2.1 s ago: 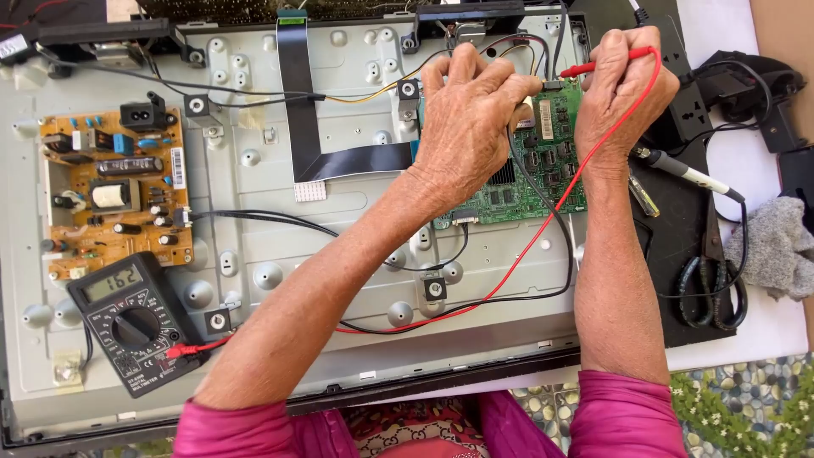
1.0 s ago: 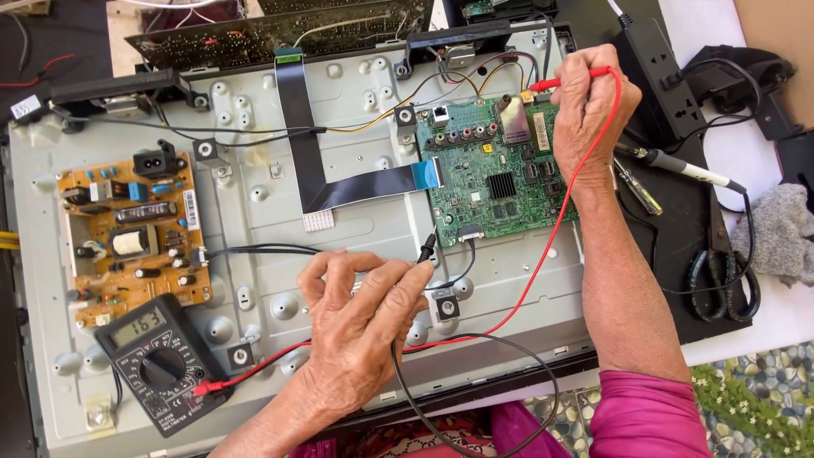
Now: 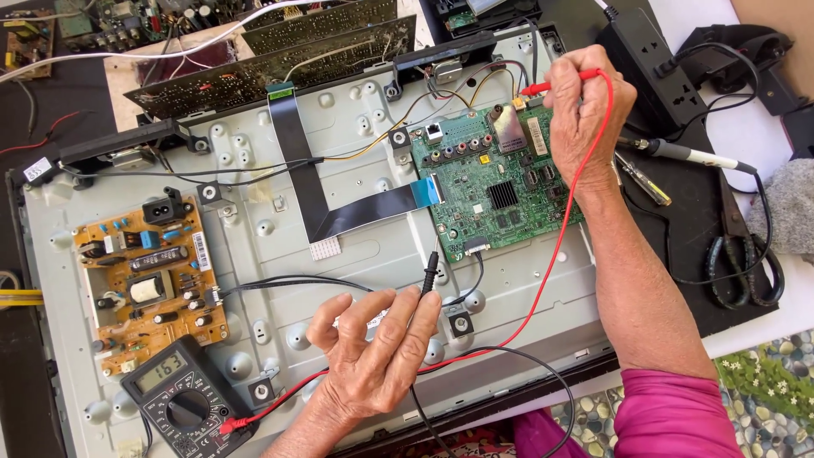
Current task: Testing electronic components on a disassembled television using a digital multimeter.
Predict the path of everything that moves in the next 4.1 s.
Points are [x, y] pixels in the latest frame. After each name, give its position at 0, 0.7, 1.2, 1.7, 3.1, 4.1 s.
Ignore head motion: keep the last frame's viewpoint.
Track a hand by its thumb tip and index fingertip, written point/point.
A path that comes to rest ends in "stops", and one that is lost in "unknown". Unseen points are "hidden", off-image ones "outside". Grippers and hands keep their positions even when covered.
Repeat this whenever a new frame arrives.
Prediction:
red multimeter probe: [549, 85] [567, 67] [645, 84] [594, 85] [562, 90] [579, 92]
black multimeter probe: [429, 280] [422, 278] [415, 306] [383, 290] [391, 280] [387, 283]
left hand: [429, 313]/[432, 298] [421, 314]/[427, 294] [398, 345]/[412, 327] [376, 366]/[377, 320] [380, 338]/[385, 300] [376, 340]/[381, 301]
right hand: [568, 59]/[554, 83] [561, 59]/[562, 58] [676, 56]/[653, 62] [601, 63]/[594, 77] [576, 74]/[566, 88] [596, 74]/[581, 86]

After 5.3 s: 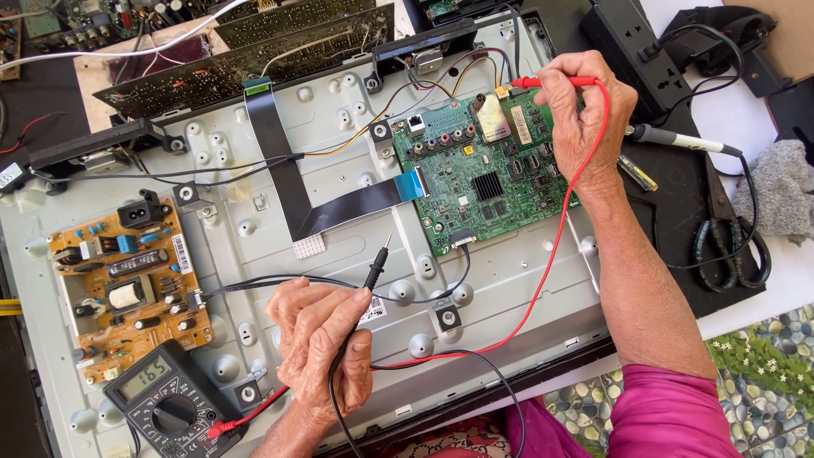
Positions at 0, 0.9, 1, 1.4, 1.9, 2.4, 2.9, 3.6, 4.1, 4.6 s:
red multimeter probe: [542, 83] [530, 93] [527, 92] [533, 90] [531, 91] [536, 91] [535, 94] [537, 96] [530, 101] [527, 97]
black multimeter probe: [371, 279] [376, 276] [374, 276] [373, 278] [372, 280] [371, 279] [371, 278] [380, 284] [392, 288] [354, 305]
left hand: [360, 337]/[367, 297] [364, 334]/[371, 298] [364, 335]/[368, 298] [361, 335]/[368, 298] [361, 335]/[368, 298] [361, 336]/[368, 298] [363, 333]/[370, 293] [377, 315]/[379, 299] [390, 324]/[391, 300] [343, 351]/[345, 330]
right hand: [551, 67]/[544, 79] [536, 81]/[532, 87] [536, 81]/[530, 87] [540, 80]/[533, 87] [541, 81]/[533, 90] [546, 80]/[537, 86] [543, 84]/[536, 89] [550, 84]/[542, 89] [540, 89]/[535, 95] [536, 88]/[529, 94]

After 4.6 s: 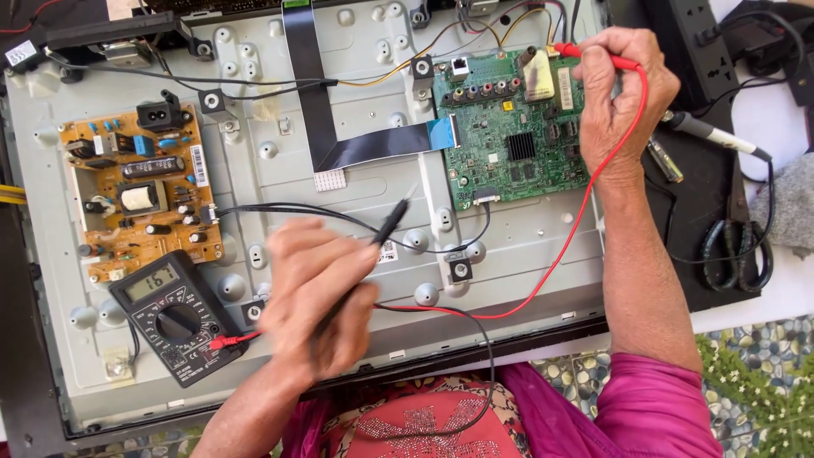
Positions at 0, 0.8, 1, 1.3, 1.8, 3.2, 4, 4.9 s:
red multimeter probe: [585, 53] [586, 51] [592, 54] [588, 53] [590, 54] hidden outside outside
black multimeter probe: [383, 234] outside [66, 277] [154, 254] [133, 243] [318, 62] [84, 64] [108, 64]
left hand: [365, 278]/[371, 256] outside [73, 289]/[54, 274] [158, 269]/[145, 250] [140, 263]/[124, 249] [351, 54]/[347, 39] [82, 64]/[83, 42] [114, 67]/[108, 48]
right hand: [599, 44]/[586, 51] [601, 35]/[593, 42] [602, 40]/[595, 44] [600, 38]/[593, 48] [602, 38]/[595, 48] outside outside outside

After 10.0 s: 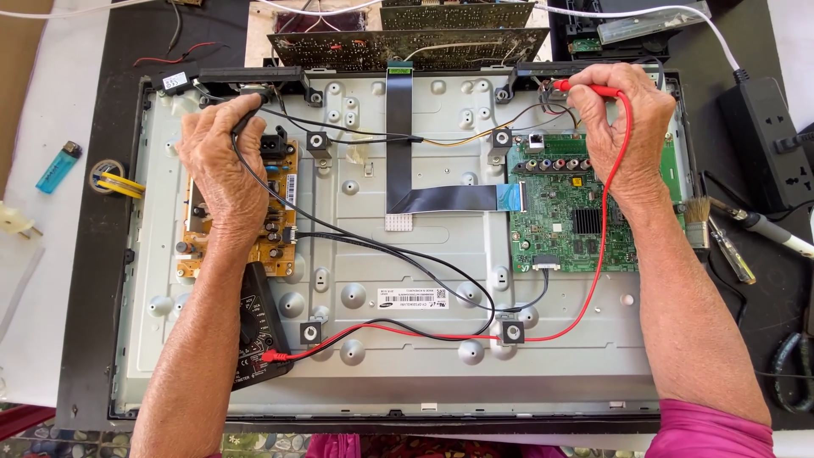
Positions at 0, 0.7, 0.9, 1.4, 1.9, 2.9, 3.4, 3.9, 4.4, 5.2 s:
right hand: [577, 81]/[572, 84] [582, 82]/[577, 82] [592, 73]/[586, 77] [583, 79]/[576, 81] [584, 80]/[575, 84] [583, 81]/[575, 81] [587, 75]/[580, 77] [586, 77]/[579, 79] [583, 81]/[576, 83] [588, 74]/[582, 78]

